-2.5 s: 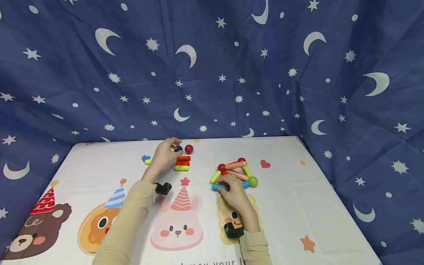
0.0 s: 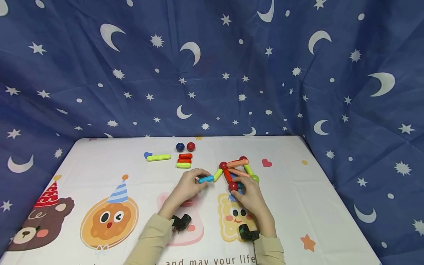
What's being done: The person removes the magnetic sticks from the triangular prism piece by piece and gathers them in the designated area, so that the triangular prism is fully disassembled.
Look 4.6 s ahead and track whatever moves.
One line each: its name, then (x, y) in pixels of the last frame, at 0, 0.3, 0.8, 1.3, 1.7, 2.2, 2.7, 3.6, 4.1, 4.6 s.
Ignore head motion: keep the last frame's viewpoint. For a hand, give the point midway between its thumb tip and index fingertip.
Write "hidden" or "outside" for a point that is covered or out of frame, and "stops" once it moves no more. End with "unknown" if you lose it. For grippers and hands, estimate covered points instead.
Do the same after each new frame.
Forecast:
short blue magnetic stick: (206, 180) (190, 173) (183, 171) stops
long peach magnetic stick: (237, 163) (237, 163) (237, 163) (237, 163) (237, 163) (237, 163) (237, 163) (226, 159) (213, 158) (211, 160)
left hand: (209, 180) (190, 173) (182, 171) (177, 170) (177, 170) (194, 164) (229, 161) (227, 162) (217, 159) (214, 161)
right hand: (231, 185) (231, 185) (231, 185) (231, 186) (231, 186) (231, 185) (231, 185) (231, 185) (225, 165) (220, 165)

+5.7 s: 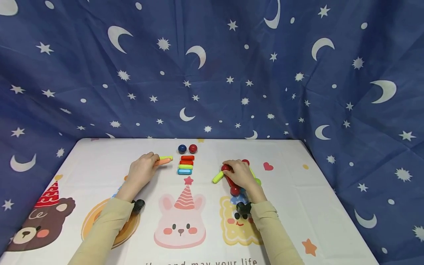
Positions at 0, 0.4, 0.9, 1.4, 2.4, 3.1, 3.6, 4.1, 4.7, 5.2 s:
short yellow magnetic stick: (218, 177) (218, 177) (218, 177) (218, 177) (219, 175) (218, 177) (200, 177) (184, 177) stops
left hand: (159, 163) (157, 164) (153, 160) (165, 163) (220, 176) (220, 178) (202, 178) (185, 177) (179, 178) (177, 176)

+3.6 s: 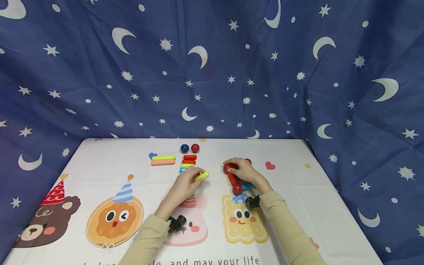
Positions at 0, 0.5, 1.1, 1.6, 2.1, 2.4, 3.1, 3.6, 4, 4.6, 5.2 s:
short yellow magnetic stick: (202, 176) (186, 175) stops
red magnetic ball: (237, 189) (237, 189) (237, 189) (237, 189) (237, 189) (237, 189) (238, 189) (237, 189) (227, 189) (227, 190) (210, 177)
short blue magnetic stick: (247, 187) (247, 187) (247, 187) (247, 187) (247, 187) (247, 187) (246, 186) (241, 188) stops
left hand: (204, 177) (187, 176) (181, 177) (179, 175) (188, 176) (204, 177) (235, 186) (239, 189) (230, 190) (229, 191) (210, 179)
right hand: (225, 167) (225, 167) (225, 167) (225, 166) (230, 166) (235, 169) (241, 184) (241, 186) (232, 189) (233, 190) (239, 187)

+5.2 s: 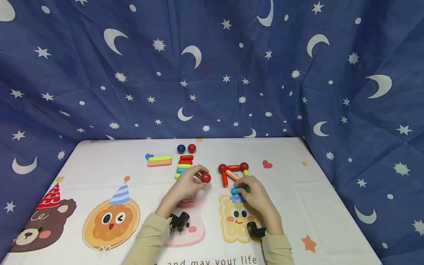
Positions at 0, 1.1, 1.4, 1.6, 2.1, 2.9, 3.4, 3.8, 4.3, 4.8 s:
red magnetic ball: (206, 177) (170, 148) (171, 148) (171, 148) (166, 150) stops
short blue magnetic stick: (237, 191) (238, 191) (238, 191) (238, 191) (238, 191) (237, 191) (239, 194) (238, 194) (219, 192) (186, 185)
left hand: (207, 179) (170, 147) (171, 147) (171, 147) (179, 147) (238, 190) (241, 193) (240, 194) (222, 192) (187, 185)
right hand: (236, 187) (248, 187) stops

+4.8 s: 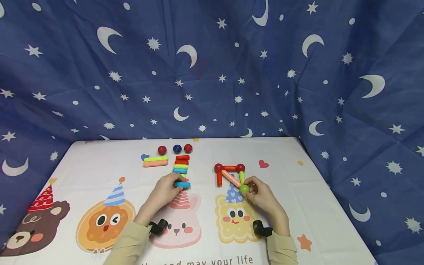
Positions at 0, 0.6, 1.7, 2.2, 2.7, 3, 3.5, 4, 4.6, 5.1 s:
short red magnetic stick: (219, 179) (219, 179) (219, 179) (219, 181) (218, 177) (218, 176) (193, 172) (179, 186) (179, 186) (175, 186)
red magnetic ball: (219, 168) (219, 168) (219, 168) (219, 168) (218, 168) (218, 167) (219, 167) (218, 168) (218, 169) (215, 176)
left hand: (183, 185) (175, 180) (203, 181) (217, 175) (218, 176) (218, 177) (195, 173) (179, 186) (178, 184) (209, 179)
right hand: (243, 189) (243, 189) (244, 187) (235, 168) (216, 166) (215, 166) (215, 166) (216, 166) (221, 170) (217, 178)

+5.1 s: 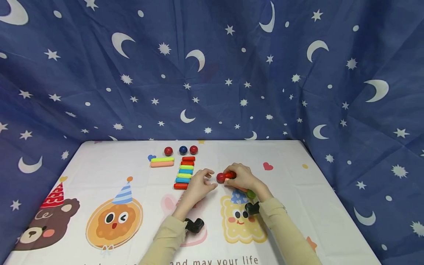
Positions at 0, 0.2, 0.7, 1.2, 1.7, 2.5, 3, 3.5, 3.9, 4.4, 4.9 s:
red magnetic ball: (221, 177) (221, 180) (220, 181) (220, 181) (215, 185) (211, 183) (169, 154) (159, 148) (159, 151) stops
left hand: (215, 180) (221, 181) (223, 181) (222, 182) (218, 186) (213, 182) (169, 154) (160, 147) (159, 151) (158, 147) (184, 156)
right hand: (223, 179) (223, 181) (225, 178) (226, 178) (225, 178) (221, 187) (229, 183) (235, 182) (237, 183) (241, 182) (251, 185)

